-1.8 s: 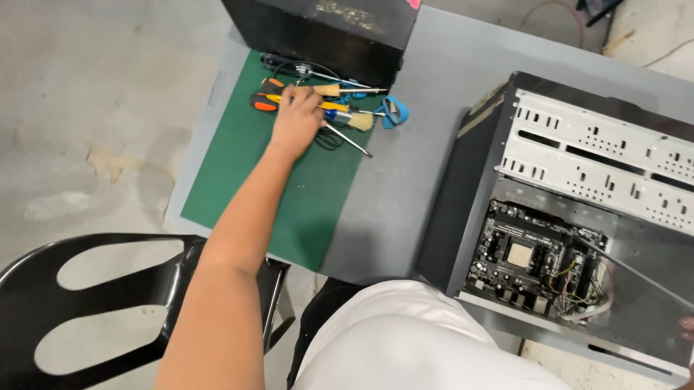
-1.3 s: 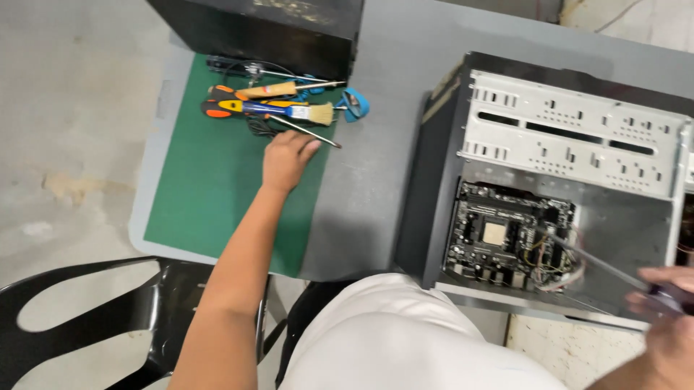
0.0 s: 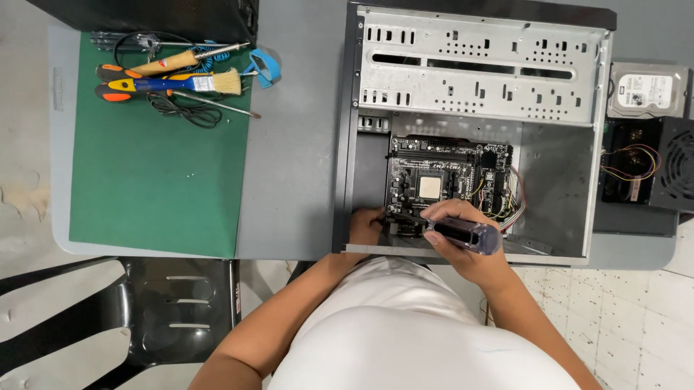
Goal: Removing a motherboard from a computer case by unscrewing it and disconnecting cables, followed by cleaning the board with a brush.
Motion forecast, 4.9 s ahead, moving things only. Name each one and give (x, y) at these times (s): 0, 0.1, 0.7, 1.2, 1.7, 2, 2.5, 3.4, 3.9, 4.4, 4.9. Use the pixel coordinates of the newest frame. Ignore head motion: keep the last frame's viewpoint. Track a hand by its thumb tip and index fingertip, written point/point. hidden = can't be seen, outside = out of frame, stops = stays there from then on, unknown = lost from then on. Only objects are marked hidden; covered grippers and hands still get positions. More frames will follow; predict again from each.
long screwdriver with clear and black handle: (453, 231) (453, 230) (444, 233) (444, 233) (446, 233) (446, 230) (453, 214) (429, 233) (432, 233) (429, 231) (444, 219)
right hand: (425, 230)/(435, 220) (423, 231)/(433, 221) (414, 238)/(425, 223) (414, 238)/(425, 225) (414, 238)/(425, 225) (416, 236)/(426, 223) (428, 215)/(437, 207) (478, 259)/(444, 270) (486, 249)/(451, 265) (434, 253)/(422, 236) (429, 227)/(471, 197)

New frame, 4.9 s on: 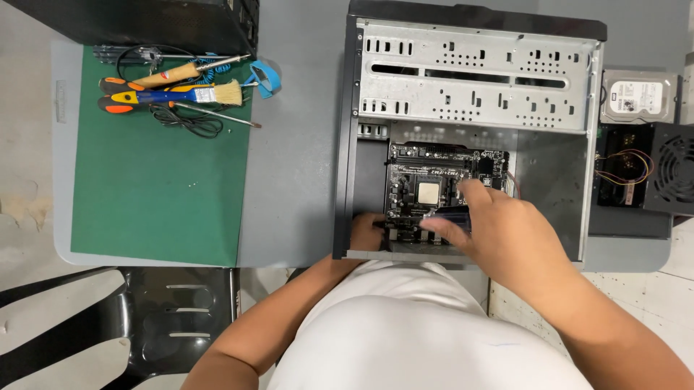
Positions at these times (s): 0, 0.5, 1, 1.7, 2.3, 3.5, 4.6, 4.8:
long screwdriver with clear and black handle: (445, 220) (437, 226) (433, 226) (443, 228) (481, 224) (511, 228) (609, 233) (637, 222)
left hand: (376, 230)/(385, 217) (377, 226)/(381, 211) (378, 228)/(372, 208) (374, 219)/(380, 209) (399, 222)/(392, 224) (235, 140)/(226, 138) (382, 208)/(383, 224) (511, 192)/(502, 189)
right hand: (430, 228)/(470, 198) (428, 239)/(476, 230) (452, 255)/(437, 242) (436, 236)/(442, 215) (482, 221)/(484, 205) (520, 230)/(518, 212) (610, 233)/(608, 221) (649, 234)/(646, 207)

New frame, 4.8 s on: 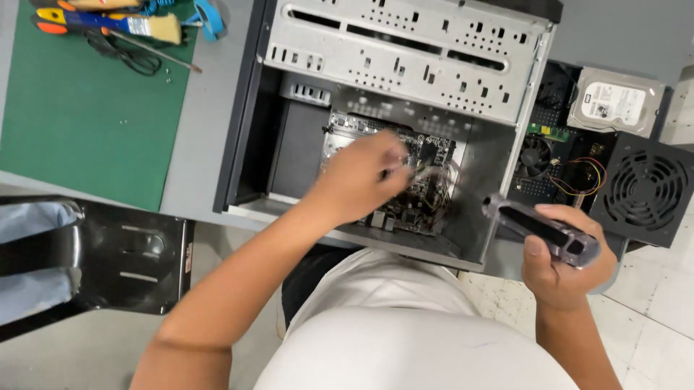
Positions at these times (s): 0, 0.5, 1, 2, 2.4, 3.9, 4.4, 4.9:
long screwdriver with clear and black handle: (531, 225) (577, 271) (493, 259) (490, 259) (489, 257) (506, 247) (514, 246) (515, 250)
bundle of multicolored cables: (432, 175) (440, 144) (447, 146) (442, 148) (421, 191) stops
left hand: (406, 169)/(399, 165) (423, 182)/(426, 138) (431, 163)/(422, 131) (426, 158)/(408, 166) (310, 174)/(295, 172) (298, 167)/(311, 152) (132, 200)/(138, 179) unknown
right hand: (535, 239)/(548, 211) (595, 293)/(598, 257) (488, 264)/(496, 243) (484, 262)/(491, 247) (480, 261)/(493, 240) (501, 248)/(513, 231) (509, 245)/(521, 231) (506, 250)/(519, 236)

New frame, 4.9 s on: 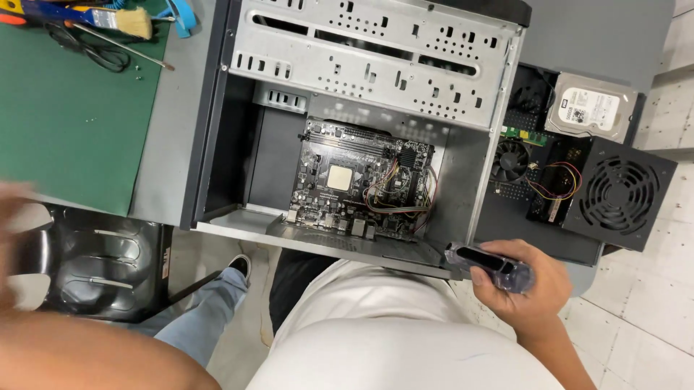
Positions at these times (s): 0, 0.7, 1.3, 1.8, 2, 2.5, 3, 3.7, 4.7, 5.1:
long screwdriver with clear and black handle: (485, 263) (476, 260) (473, 261) (467, 259) (461, 262) (441, 262) (459, 275) (467, 282) (443, 266) (450, 262)
right hand: (475, 265)/(489, 248) (470, 263)/(484, 247) (462, 266)/(473, 249) (462, 268)/(481, 249) (460, 286)/(477, 250) (453, 288)/(444, 269) (460, 290)/(450, 279) (455, 304)/(441, 279) (457, 284)/(469, 270) (488, 287)/(465, 279)

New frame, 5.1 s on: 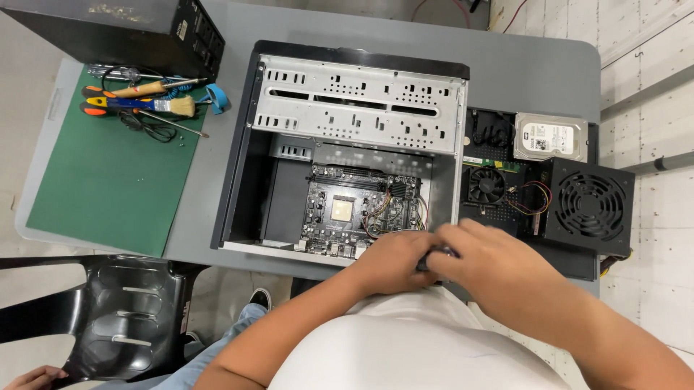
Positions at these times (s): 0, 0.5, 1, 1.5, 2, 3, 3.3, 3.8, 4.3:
long screwdriver with clear and black handle: (434, 258) (445, 251) (434, 243) (439, 246) (442, 248) (441, 253) (446, 247) (438, 248) (437, 235)
left hand: (442, 277)/(437, 253) (436, 272)/(439, 247) (438, 263)/(431, 252) (436, 266)/(435, 241) (432, 267)/(434, 249) (438, 265)/(434, 251) (433, 265)/(435, 252) (428, 271)/(427, 258) (400, 252)/(404, 248)
right hand: (465, 271)/(443, 263) (424, 263)/(455, 229) (449, 262)/(441, 251) (419, 263)/(435, 226) (427, 258)/(461, 240) (435, 260)/(437, 239) (446, 259)/(448, 237) (423, 253)/(440, 230) (430, 245)/(445, 221)

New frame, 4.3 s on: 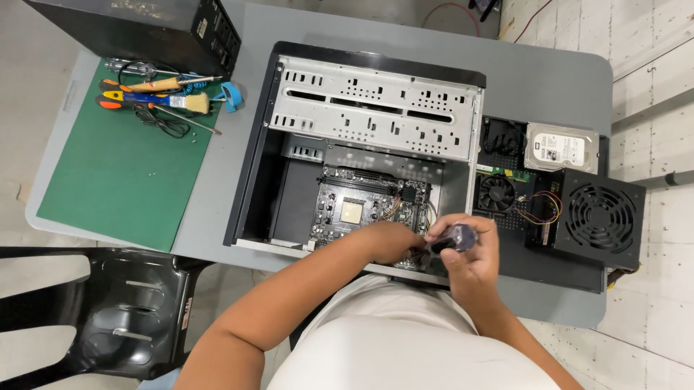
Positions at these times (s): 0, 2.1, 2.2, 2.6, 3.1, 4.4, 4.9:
long screwdriver with clear and black handle: (451, 239) hidden (432, 289) (428, 266) (431, 258) (414, 244) (416, 236)
left hand: (408, 255)/(412, 252) (171, 142)/(172, 139) (172, 154)/(178, 149) (201, 138)/(207, 132) (263, 170)/(255, 124) stops

